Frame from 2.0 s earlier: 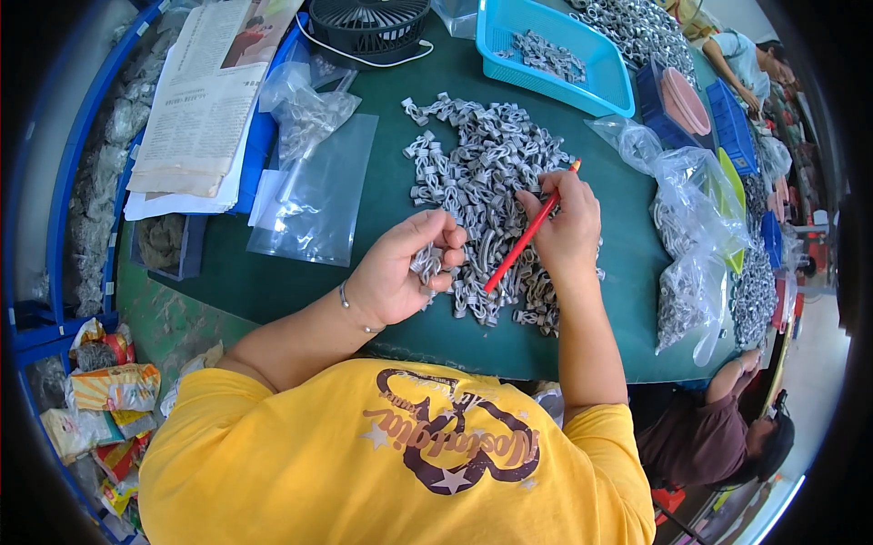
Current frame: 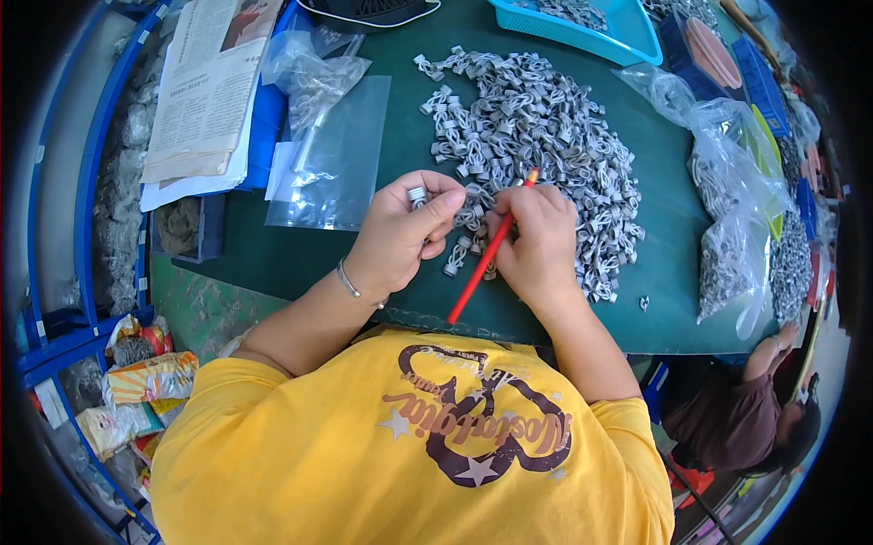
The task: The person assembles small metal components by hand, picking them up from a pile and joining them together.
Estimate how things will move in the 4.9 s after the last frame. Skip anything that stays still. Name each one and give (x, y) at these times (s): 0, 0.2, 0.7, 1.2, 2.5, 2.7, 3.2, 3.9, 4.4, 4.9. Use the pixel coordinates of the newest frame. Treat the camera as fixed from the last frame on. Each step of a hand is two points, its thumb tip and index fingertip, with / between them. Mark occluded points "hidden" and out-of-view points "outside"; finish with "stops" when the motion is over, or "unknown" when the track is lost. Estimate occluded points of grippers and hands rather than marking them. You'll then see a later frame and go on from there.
red pencil: (491, 248) (530, 273) (580, 295) (554, 297) (497, 221) (525, 247) (570, 287) (535, 310) (484, 251) (538, 291)
handful of gray metal components: (417, 199) (429, 213) (440, 234) (444, 242) (415, 214) (425, 217) (434, 230) (428, 217) (385, 205) (430, 234)
gray metal component: hidden (494, 215) (503, 240) (511, 241) hidden hidden hidden hidden hidden hidden
gray metal component: hidden hidden hidden hidden hidden (494, 202) (499, 232) (485, 240) hidden hidden
left hand: (455, 193)/(457, 194) (474, 225)/(473, 200) (483, 252)/(481, 226) (497, 263)/(497, 235) (458, 213)/(454, 212) (468, 219)/(467, 205) (481, 245)/(477, 222) (471, 225)/(480, 210) (420, 193)/(420, 195) (473, 251)/(469, 226)
right hand: (500, 221)/(507, 210) (516, 223)/(540, 224) (545, 237)/(563, 233) (529, 251)/(563, 241) (505, 195)/(514, 191) (510, 207)/(536, 209) (540, 226)/(560, 224) (513, 267)/(557, 270) (491, 226)/(498, 225) (530, 236)/(553, 236)

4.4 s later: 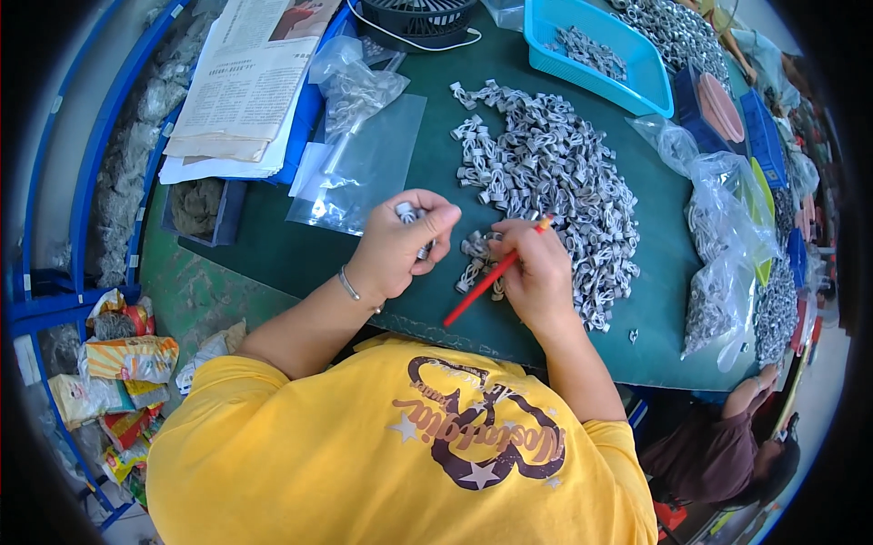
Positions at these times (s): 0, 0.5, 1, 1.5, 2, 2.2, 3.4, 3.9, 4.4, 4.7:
red pencil: (495, 272) (543, 312) (540, 317) (534, 327) (490, 279) (517, 298) (525, 332) (481, 295) (495, 280) (554, 298)
handful of gray metal components: (411, 218) (450, 250) (456, 259) (455, 258) (420, 231) (439, 247) (465, 264) (419, 235) (415, 214) (457, 243)
gray metal component: hidden hidden hidden hidden hidden hidden hidden hidden (481, 252) (515, 246)
left hand: (445, 212)/(443, 213) (488, 270)/(487, 247) (498, 277)/(501, 253) (467, 226)/(488, 220) (457, 241)/(456, 228) (475, 263)/(485, 232) (483, 229)/(502, 228) (434, 196)/(432, 196) (452, 218)/(447, 212) (493, 262)/(495, 235)
right hand: (503, 250)/(512, 250) (540, 262)/(561, 264) (525, 275)/(558, 272) (525, 270)/(558, 283) (504, 258)/(506, 256) (506, 259)/(534, 254) (513, 278)/(555, 285) (482, 281)/(485, 259) (484, 261)/(505, 258) (528, 255)/(559, 255)

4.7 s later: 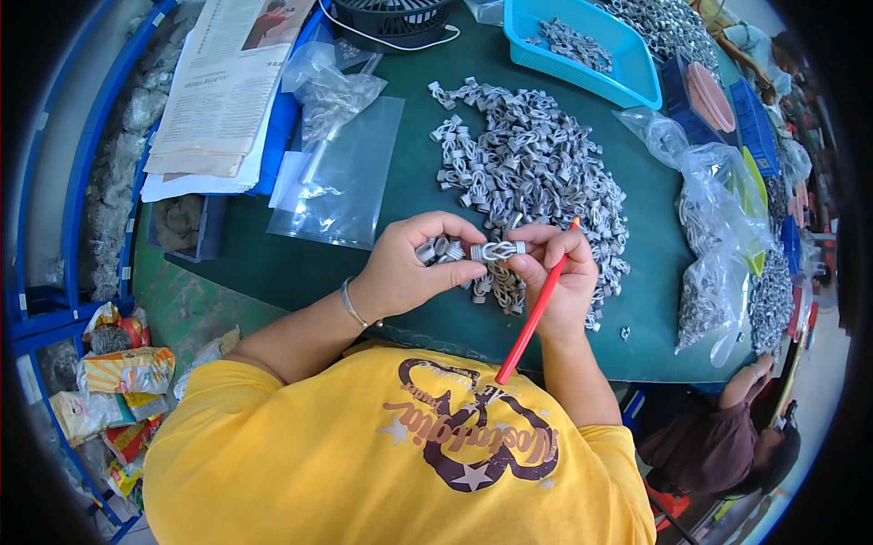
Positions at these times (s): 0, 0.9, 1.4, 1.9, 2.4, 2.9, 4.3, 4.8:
red pencil: (540, 302) (537, 306) (593, 245) (694, 407) (626, 436) (547, 347) (462, 277) (542, 299)
handful of gray metal components: (438, 249) (439, 252) (512, 247) (662, 363) hidden hidden hidden hidden
gray metal component: hidden hidden hidden (449, 272) (462, 280) (501, 284) hidden hidden
left hand: (476, 267)/(477, 240) (480, 265)/(479, 244) (549, 254)/(539, 216) (437, 277)/(449, 255) (444, 269)/(449, 265) (476, 292)/(479, 268) (441, 226)/(437, 222) (466, 260)/(468, 235)
right hand: (512, 260)/(545, 258) (522, 271)/(569, 270) (537, 199)/(521, 189) (692, 362)/(689, 352) (623, 418)/(621, 419) (531, 297)/(543, 288) (473, 253)/(469, 252) (515, 252)/(546, 248)

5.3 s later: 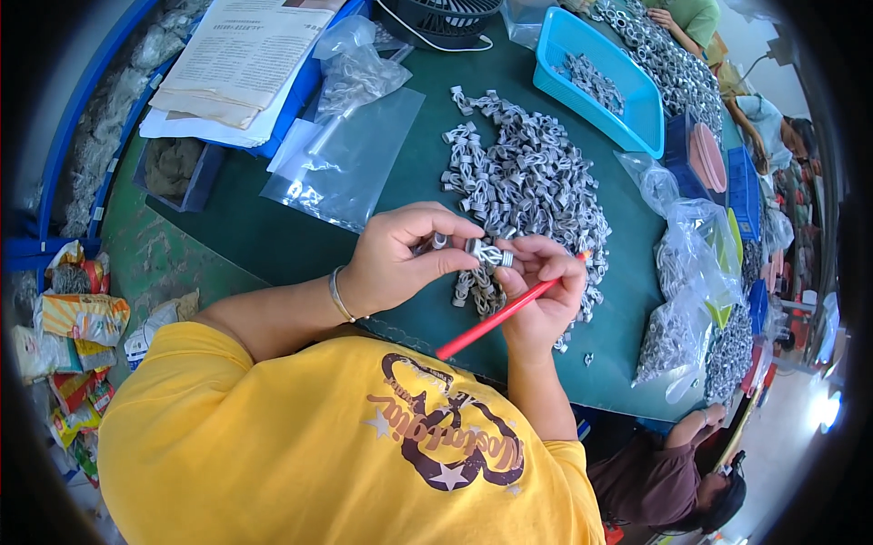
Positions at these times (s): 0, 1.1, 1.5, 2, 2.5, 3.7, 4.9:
red pencil: (513, 307) (527, 237) (534, 312) (518, 330) (508, 320) (524, 348) (507, 301)
gray metal component: hidden hidden (488, 258) (500, 273) hidden hidden hidden
small bunch of gray metal components: (434, 243) (435, 231) (437, 246) (447, 250) (429, 266) (449, 278) (446, 257)
left hand: (464, 259)/(475, 235) (465, 243)/(466, 232) (471, 268)/(474, 243) (477, 273)/(485, 254) (462, 242)/(469, 239) (478, 299)/(487, 277) (471, 271)/(472, 258)
right hand: (500, 272)/(544, 273) (533, 217)/(543, 223) (523, 255)/(540, 265) (500, 298)/(537, 313) (505, 305)/(526, 306) (509, 306)/(537, 307) (517, 283)/(527, 286)

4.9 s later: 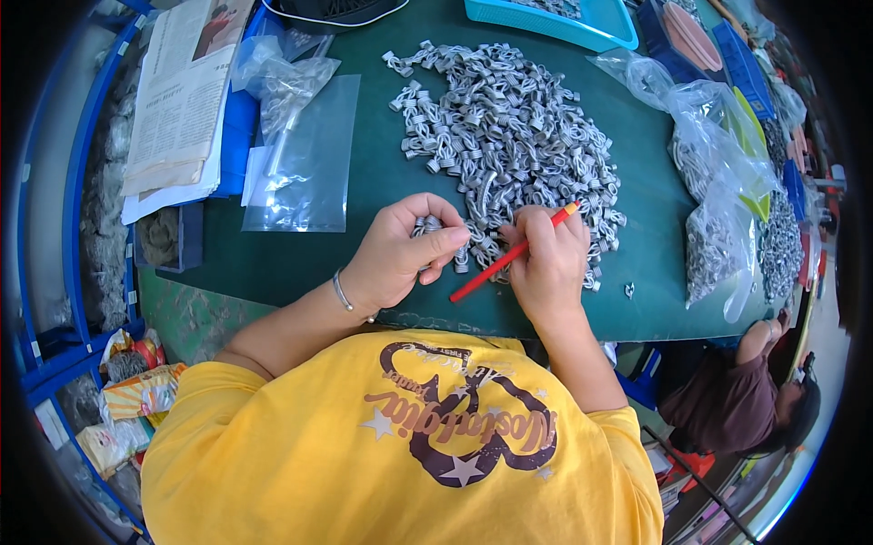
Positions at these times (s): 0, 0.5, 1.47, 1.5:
red pencil: (513, 253) (518, 291) (550, 307) (561, 294)
small bunch of gray metal components: (427, 228) (433, 236) (428, 255) (427, 252)
left hand: (458, 234)/(456, 220) (471, 253)/(468, 230) (458, 222)/(470, 212) (454, 215)/(467, 209)
right hand: (519, 230)/(528, 230) (505, 249)/(521, 266) (522, 257)/(562, 258) (541, 242)/(574, 246)

